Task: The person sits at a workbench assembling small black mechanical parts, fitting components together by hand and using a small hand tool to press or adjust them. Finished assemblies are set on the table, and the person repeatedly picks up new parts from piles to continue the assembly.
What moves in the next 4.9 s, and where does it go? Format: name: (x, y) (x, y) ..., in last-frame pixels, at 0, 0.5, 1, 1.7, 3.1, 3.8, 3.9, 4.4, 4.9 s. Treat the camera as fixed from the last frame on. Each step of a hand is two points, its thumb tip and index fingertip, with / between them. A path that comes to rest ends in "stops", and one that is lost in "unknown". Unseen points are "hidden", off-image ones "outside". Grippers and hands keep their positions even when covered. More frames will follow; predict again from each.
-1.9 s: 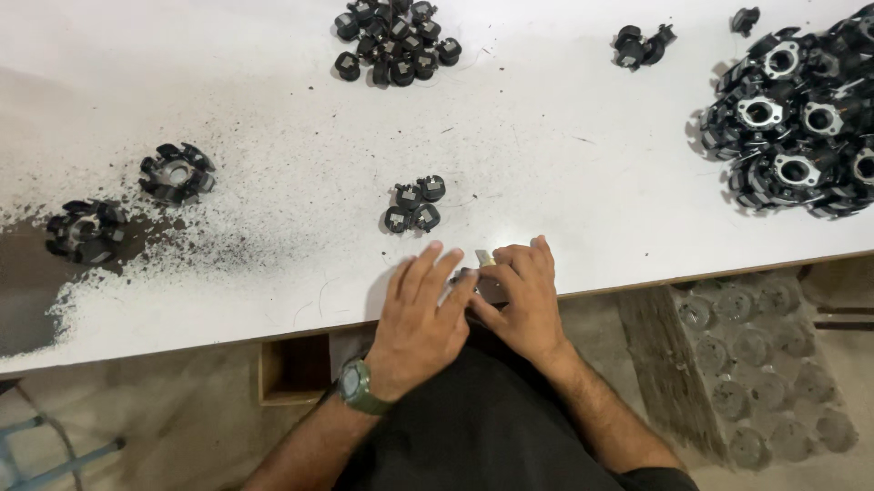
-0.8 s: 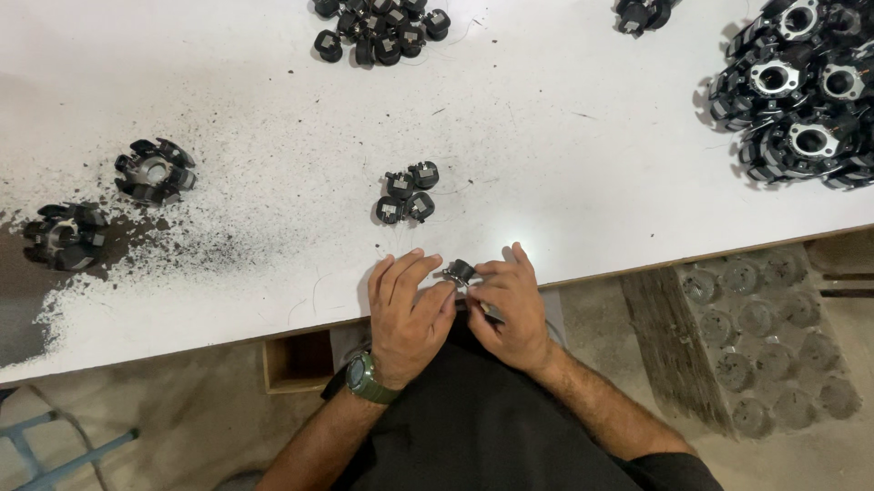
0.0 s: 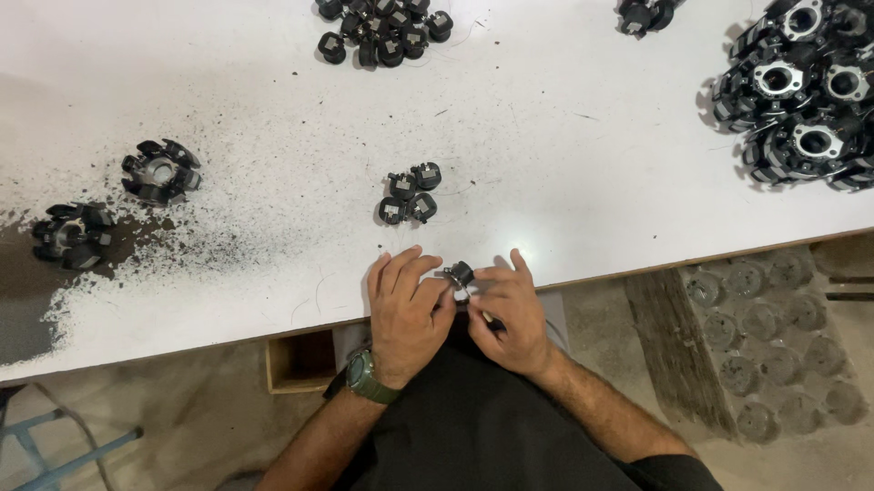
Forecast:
small blade knife with taped handle: (488, 318) (481, 313) (481, 247) (477, 257) (486, 309) (521, 235) (514, 239) (475, 255) (482, 310)
small black bobbin: (459, 274) (458, 276) (457, 274) (462, 281) (463, 281) (587, 143) stops
small black bobbin: (392, 210) (392, 210) (392, 210) (392, 210) (392, 210) (412, 235) (413, 245) (455, 275) (459, 277)
left hand: (447, 292)/(444, 285) (444, 293)/(445, 284) (436, 282)/(433, 258) (449, 287)/(447, 276) (449, 296)/(446, 290) (419, 245)/(404, 221) (416, 256)/(412, 231) (444, 293)/(446, 281) (443, 293)/(442, 284)
right hand: (472, 305)/(475, 299) (467, 305)/(465, 296) (469, 291)/(474, 260) (460, 295)/(465, 270) (476, 295)/(474, 286) (524, 254)/(518, 245) (514, 258)/(505, 248) (461, 292)/(467, 265) (470, 302)/(471, 287)

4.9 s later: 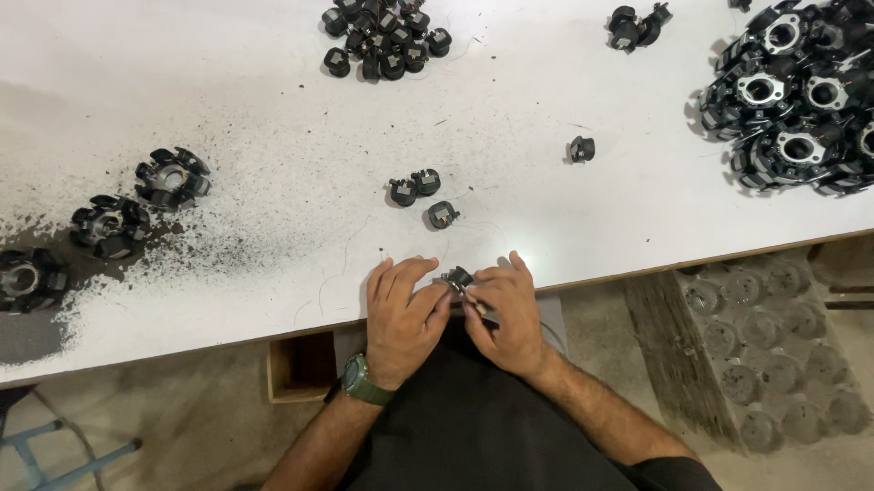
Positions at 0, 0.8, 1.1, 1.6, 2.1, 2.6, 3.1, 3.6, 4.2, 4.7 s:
small blade knife with taped handle: (482, 314) (483, 315) (483, 321) (476, 308) (473, 250) (476, 255) (476, 256) (484, 257) (493, 314) (492, 312)
left hand: (443, 297)/(442, 288) (447, 294)/(444, 288) (446, 295)/(445, 286) (442, 296)/(444, 288) (443, 285)/(446, 262) (444, 287)/(444, 277) (455, 281)/(451, 272) (444, 289)/(437, 286) (456, 292)/(449, 290) (456, 292)/(449, 290)
right hand: (470, 306)/(471, 291) (471, 304)/(472, 294) (467, 310)/(470, 304) (465, 298)/(461, 288) (466, 288)/(465, 259) (466, 293)/(468, 267) (465, 296)/(468, 270) (472, 294)/(474, 269) (478, 302)/(480, 292) (478, 302)/(480, 294)

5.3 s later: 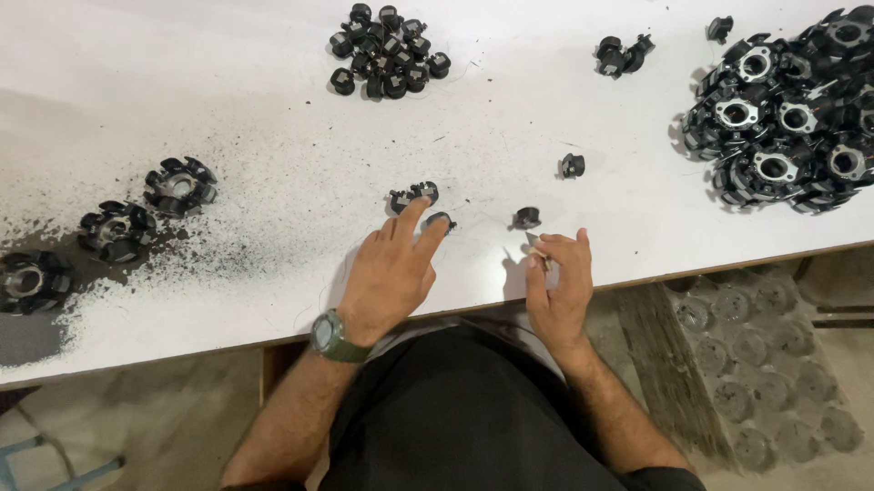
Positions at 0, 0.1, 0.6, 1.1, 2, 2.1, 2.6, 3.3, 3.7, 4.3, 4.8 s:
small blade knife with taped handle: (537, 247) (527, 250) (474, 261) (484, 265) (480, 314) (479, 314) (479, 324) (483, 257) (473, 268) stops
small black bobbin: (440, 222) (439, 221) (459, 280) (458, 282) (460, 283) (460, 282) (458, 284) (458, 280) (459, 284) stops
left hand: (417, 262)/(433, 225) (423, 246)/(455, 210) (460, 301)/(441, 261) (447, 298)/(444, 286) (451, 296)/(449, 290) (447, 296)/(445, 288) (446, 301)/(447, 291) (445, 289)/(441, 264) (439, 297)/(435, 286) stops
right hand: (531, 261)/(532, 249) (526, 265)/(520, 255) (464, 305)/(465, 270) (467, 304)/(474, 277) (471, 312)/(470, 300) (470, 311)/(470, 299) (469, 313)/(467, 304) (466, 302)/(473, 272) (459, 300)/(467, 276) stops

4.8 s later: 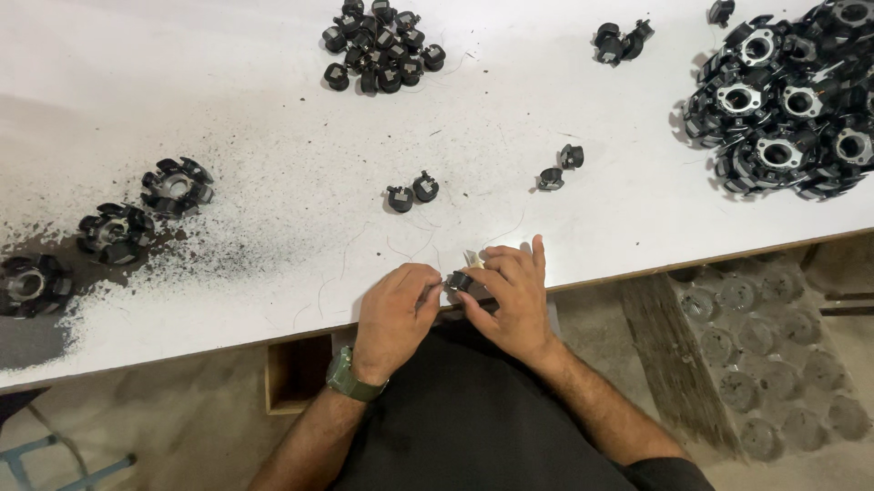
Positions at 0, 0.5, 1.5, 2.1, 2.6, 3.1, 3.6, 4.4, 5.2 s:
small blade knife with taped handle: (472, 261) (483, 263) (489, 295) (525, 233) (470, 262) (485, 272) (480, 315) stops
small black bobbin: (459, 282) (460, 283) (471, 269) (558, 196) stops
small black bobbin: (399, 199) (399, 199) (399, 199) (415, 219) (451, 278) stops
left hand: (437, 288)/(434, 279) (444, 289)/(437, 287) (450, 293)/(450, 282) (428, 229)/(412, 210) (461, 287)/(442, 270) (445, 298)/(442, 287) stops
right hand: (464, 298)/(467, 274) (470, 297)/(474, 276) (482, 285)/(481, 273) (525, 250)/(521, 241) (463, 296)/(465, 267) (472, 299)/(474, 281) (469, 308)/(473, 297) (467, 307)/(468, 299) (461, 298)/(462, 291)

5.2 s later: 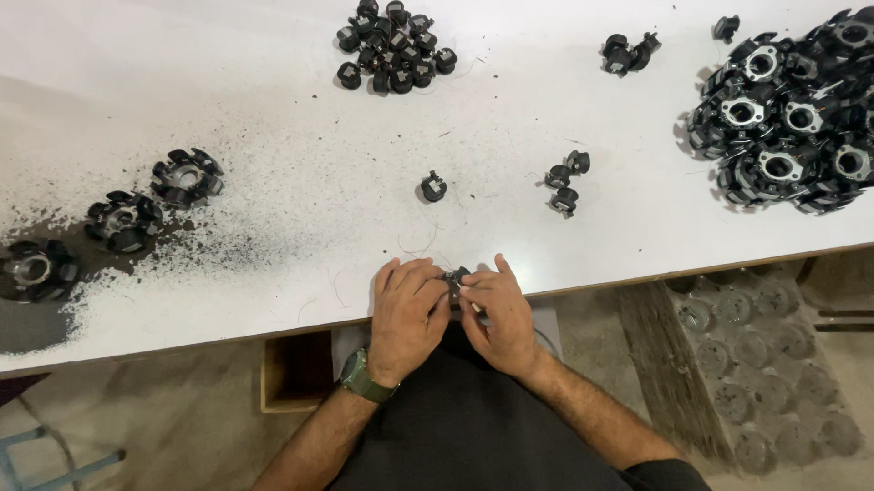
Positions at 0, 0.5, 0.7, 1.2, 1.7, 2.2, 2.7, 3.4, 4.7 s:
small blade knife with taped handle: (478, 311) (474, 306) (486, 269) (483, 271) (482, 273) (471, 272) (471, 263) (472, 271) (487, 321)
left hand: (443, 298)/(446, 288) (442, 298)/(443, 289) (428, 290)/(426, 267) (450, 301)/(460, 275) (439, 302)/(450, 279) (427, 293)/(429, 284) (433, 317)/(425, 285) (445, 301)/(444, 289) (455, 298)/(446, 295)
right hand: (463, 299)/(464, 292) (465, 300)/(460, 290) (484, 292)/(476, 277) (465, 307)/(477, 283) (464, 308)/(475, 284) (460, 312)/(463, 286) (453, 302)/(464, 271) (459, 307)/(466, 278) (472, 309)/(473, 299)

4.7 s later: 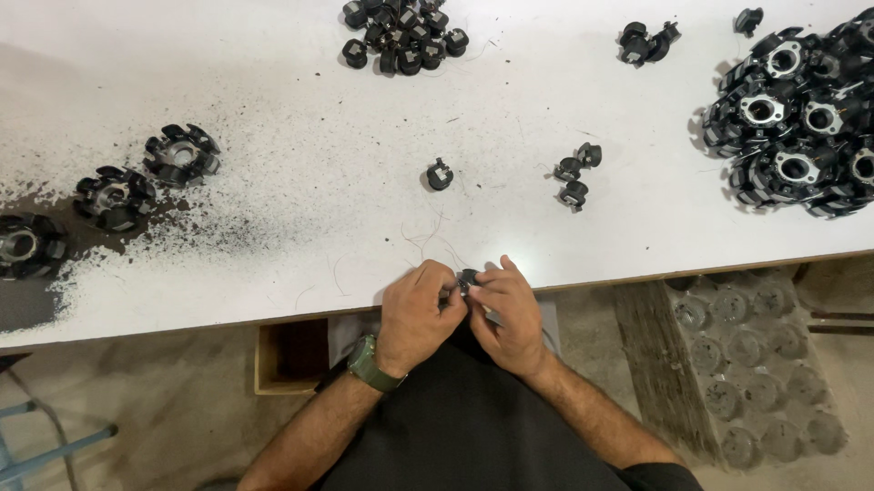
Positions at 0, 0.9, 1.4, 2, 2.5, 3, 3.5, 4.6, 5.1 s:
small blade knife with taped handle: (486, 314) (507, 226) (409, 293) (482, 239) (500, 248) (499, 240) (505, 243) (490, 297) (491, 295)
small black bobbin: (467, 282) (549, 177) stops
small black bobbin: (440, 176) (440, 176) (437, 176) (471, 260) (478, 261) stops
left hand: (455, 289)/(446, 286) (384, 207)/(369, 174) (449, 191)/(432, 163) (460, 281)/(466, 232) (467, 276)/(474, 247) (465, 276)/(476, 247) (460, 278)/(460, 264) (459, 284)/(464, 272) (457, 272)/(457, 267)
right hand: (471, 301)/(473, 291) (504, 233)/(509, 220) (426, 308)/(419, 305) (464, 275)/(472, 248) (492, 276)/(492, 262) (483, 287)/(490, 250) (476, 281)/(491, 255) (477, 292)/(481, 280) (480, 287)/(484, 279)

